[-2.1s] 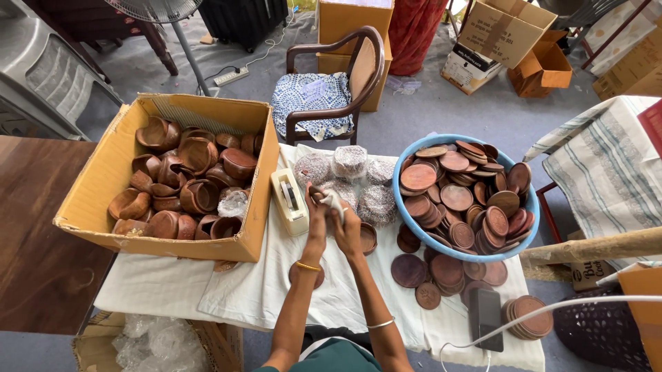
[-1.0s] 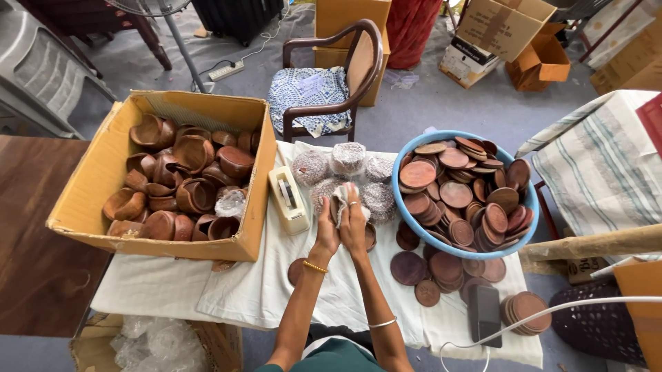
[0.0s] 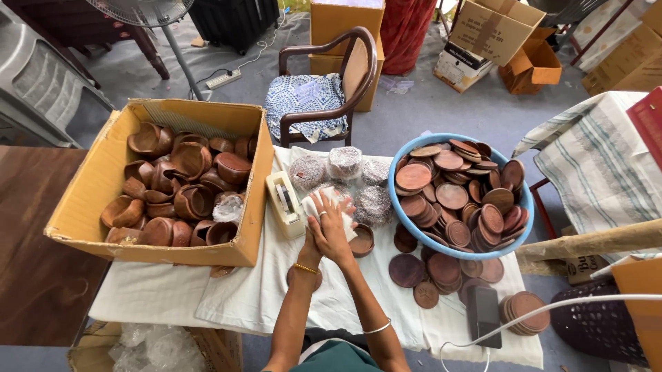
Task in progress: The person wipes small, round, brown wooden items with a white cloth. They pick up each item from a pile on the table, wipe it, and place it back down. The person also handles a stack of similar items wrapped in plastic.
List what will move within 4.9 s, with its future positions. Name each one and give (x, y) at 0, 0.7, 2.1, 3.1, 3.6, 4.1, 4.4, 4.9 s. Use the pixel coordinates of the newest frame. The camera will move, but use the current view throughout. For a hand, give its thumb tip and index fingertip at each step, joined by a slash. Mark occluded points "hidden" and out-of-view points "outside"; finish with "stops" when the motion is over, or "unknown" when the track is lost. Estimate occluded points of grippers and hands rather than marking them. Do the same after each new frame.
white wiping cloth: (323, 208) (353, 202) (326, 201) (348, 201) (317, 204) (328, 208) (352, 211) (333, 213)
left hand: (307, 217)/(332, 206) (348, 213)/(352, 213) (310, 203)/(330, 196) (348, 221)/(348, 228) (304, 206)/(322, 198) (329, 215)/(338, 209) (333, 208)/(351, 212) (332, 211)/(338, 224)
right hand: (313, 215)/(314, 194) (352, 201)/(352, 202) (323, 213)/(317, 195) (348, 205)/(350, 204) (320, 214)/(317, 196) (336, 211)/(337, 211) (363, 199)/(362, 191) (339, 208)/(337, 202)

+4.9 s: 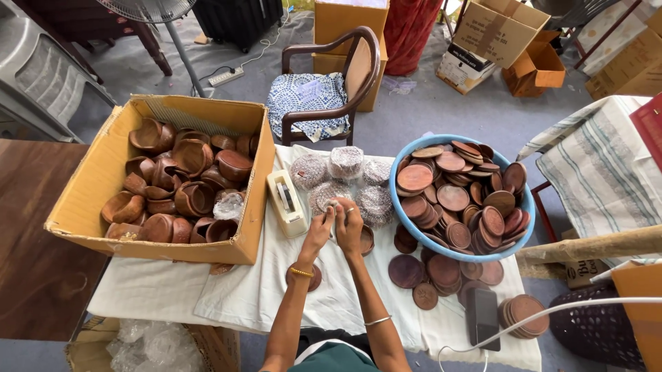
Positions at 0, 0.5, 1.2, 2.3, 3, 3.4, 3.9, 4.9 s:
white wiping cloth: (332, 210) (341, 210) (340, 202) (344, 199) (345, 202) (337, 201) (331, 201) (340, 209)
round brown wooden coaster: (338, 215) (335, 213) (324, 209) (330, 214) (329, 212) (327, 210) (326, 213) (332, 211)
left hand: (331, 208)/(337, 221) (338, 218)/(340, 212) (326, 215)/(326, 206) (337, 220)/(336, 215) (326, 205)/(325, 202) (327, 205)/(326, 200) (327, 210)/(326, 201) (322, 204)/(343, 196)
right hand: (337, 205)/(336, 199) (336, 204)/(333, 200) (338, 203)/(341, 196) (338, 204)/(338, 197) (343, 202)/(342, 197) (334, 202)/(333, 193) (330, 205)/(329, 195) (347, 203)/(350, 193)

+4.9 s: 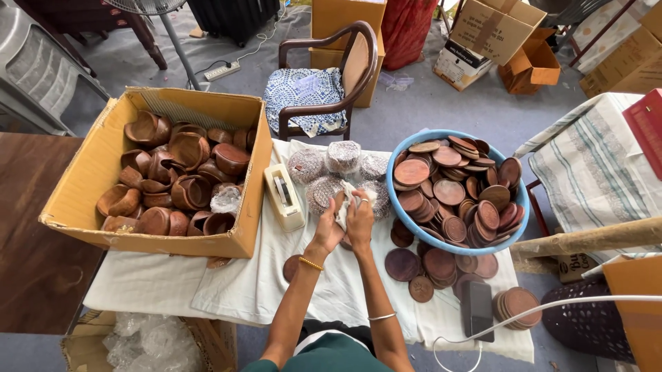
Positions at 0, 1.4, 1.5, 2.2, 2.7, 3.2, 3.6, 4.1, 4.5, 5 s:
white wiping cloth: (346, 203) (348, 215) (347, 215) (337, 215) (346, 211) (334, 222) (335, 214) (336, 234) (346, 223) (337, 225)
round brown wooden coaster: (338, 205) (340, 228) (339, 227) (332, 227) (333, 222) (331, 227) (329, 231) (335, 244) (339, 255) (329, 241)
left hand: (329, 197)/(349, 190) (321, 209)/(349, 210) (320, 208)/(349, 208) (309, 212)/(341, 207) (306, 209)/(340, 204) (312, 221)/(329, 224) (310, 215)/(339, 210) (321, 218)/(336, 230) (340, 222)/(338, 244) (330, 219)/(333, 227)
right hand: (354, 197)/(356, 187) (351, 221)/(353, 210) (355, 221)/(354, 210) (339, 231)/(337, 217) (345, 223)/(345, 208) (323, 235)/(320, 219) (338, 226)/(339, 209) (327, 240)/(330, 229) (344, 219)/(346, 219) (338, 228)/(337, 218)

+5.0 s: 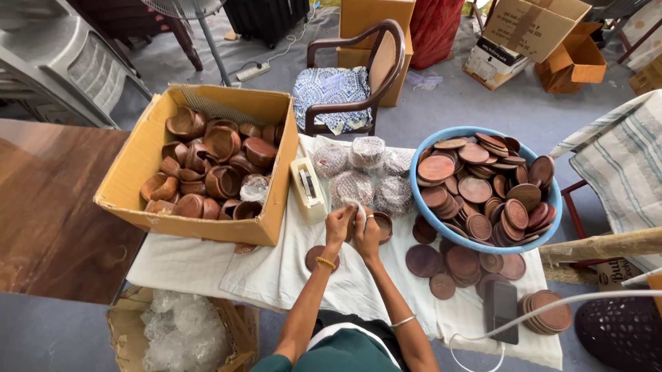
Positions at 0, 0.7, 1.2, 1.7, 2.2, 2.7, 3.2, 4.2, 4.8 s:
white wiping cloth: (358, 210) (371, 211) (369, 226) (413, 239) (396, 222) (393, 209) (381, 208) (385, 219) (385, 215)
round brown wooden coaster: (350, 226) (358, 213) (359, 210) (405, 221) (383, 216) (381, 211) (367, 211) (369, 216) (367, 209)
round reddish-brown wooden coaster: (321, 258) (321, 258) (321, 258) (321, 258) (321, 258) (321, 258) (321, 258) (321, 258) (325, 243)
left hand: (351, 205)/(353, 215) (349, 200)/(349, 195) (350, 209)/(345, 201) (330, 229)/(328, 224) (348, 266)/(330, 231) (347, 262)/(331, 229) (341, 249)/(328, 224) stops
right hand: (359, 213)/(358, 204) (367, 215)/(369, 207) (364, 221)/(362, 218) (411, 227)/(414, 231) (388, 220)/(400, 220) (389, 217)/(396, 204) (378, 219)/(377, 207) (375, 221)/(387, 217) (375, 217)/(388, 213)

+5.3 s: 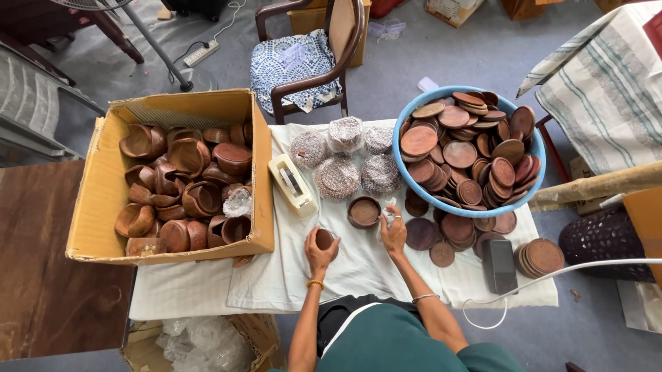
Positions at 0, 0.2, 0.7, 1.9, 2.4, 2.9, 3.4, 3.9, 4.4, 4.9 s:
white wiping cloth: (388, 215) (361, 212) (350, 198) (349, 206) (349, 197) (344, 207) (345, 208) (355, 201) (347, 206) (346, 219)
round reddish-brown wooden coaster: (324, 239) (337, 221) (345, 213) (345, 218) (347, 218) (345, 216) (342, 213) (350, 221) (349, 223) (349, 217)
left hand: (341, 240)/(320, 225) (319, 209)/(336, 206) (330, 203)/(351, 195) (330, 213)/(350, 204) (336, 209)/(359, 200) (335, 207)/(359, 197) (323, 211)/(341, 198) (327, 215)/(357, 205) (335, 213)/(358, 206) (326, 215)/(351, 207)
right hand: (380, 214)/(390, 205) (352, 218)/(361, 205) (351, 193)/(349, 182) (355, 211)/(355, 196) (352, 206)/(350, 189) (344, 222)/(341, 205) (347, 220)/(350, 200) (354, 208)/(353, 193) (351, 221)/(342, 209) (352, 240)/(340, 225)

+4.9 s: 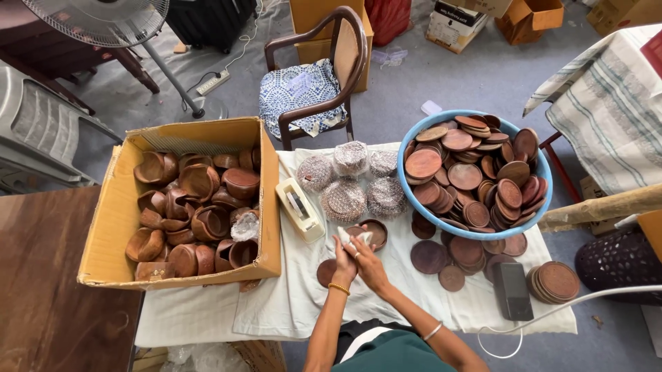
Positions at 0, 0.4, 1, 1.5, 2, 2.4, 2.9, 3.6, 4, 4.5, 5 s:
white wiping cloth: (351, 237) (355, 224) (358, 220) (359, 218) (359, 215) (347, 221) (345, 226) (367, 221) (352, 225) (358, 226) (355, 232)
round reddish-brown wooden coaster: (354, 235) (350, 237) (351, 234) (354, 236) (352, 234) (350, 240) (354, 239) (360, 238) (353, 248) hidden hidden
left hand: (331, 233)/(356, 225) (328, 235)/(356, 222) (330, 232)/(356, 222) (331, 232)/(359, 223) (333, 230)/(356, 222) (334, 230)/(358, 224) (339, 229)/(355, 223) (349, 229)/(368, 226) (343, 227)/(361, 223) (345, 230)/(363, 227) (336, 230)/(355, 227)
right hand: (357, 258)/(344, 243) (362, 239)/(356, 225) (361, 237)/(356, 222) (361, 232)/(358, 219) (362, 232)/(356, 220) (351, 238)/(346, 228) (352, 251)/(346, 234) (369, 235)/(365, 220) (356, 248)/(350, 230) (360, 253)/(354, 233) (358, 250)/(355, 233)

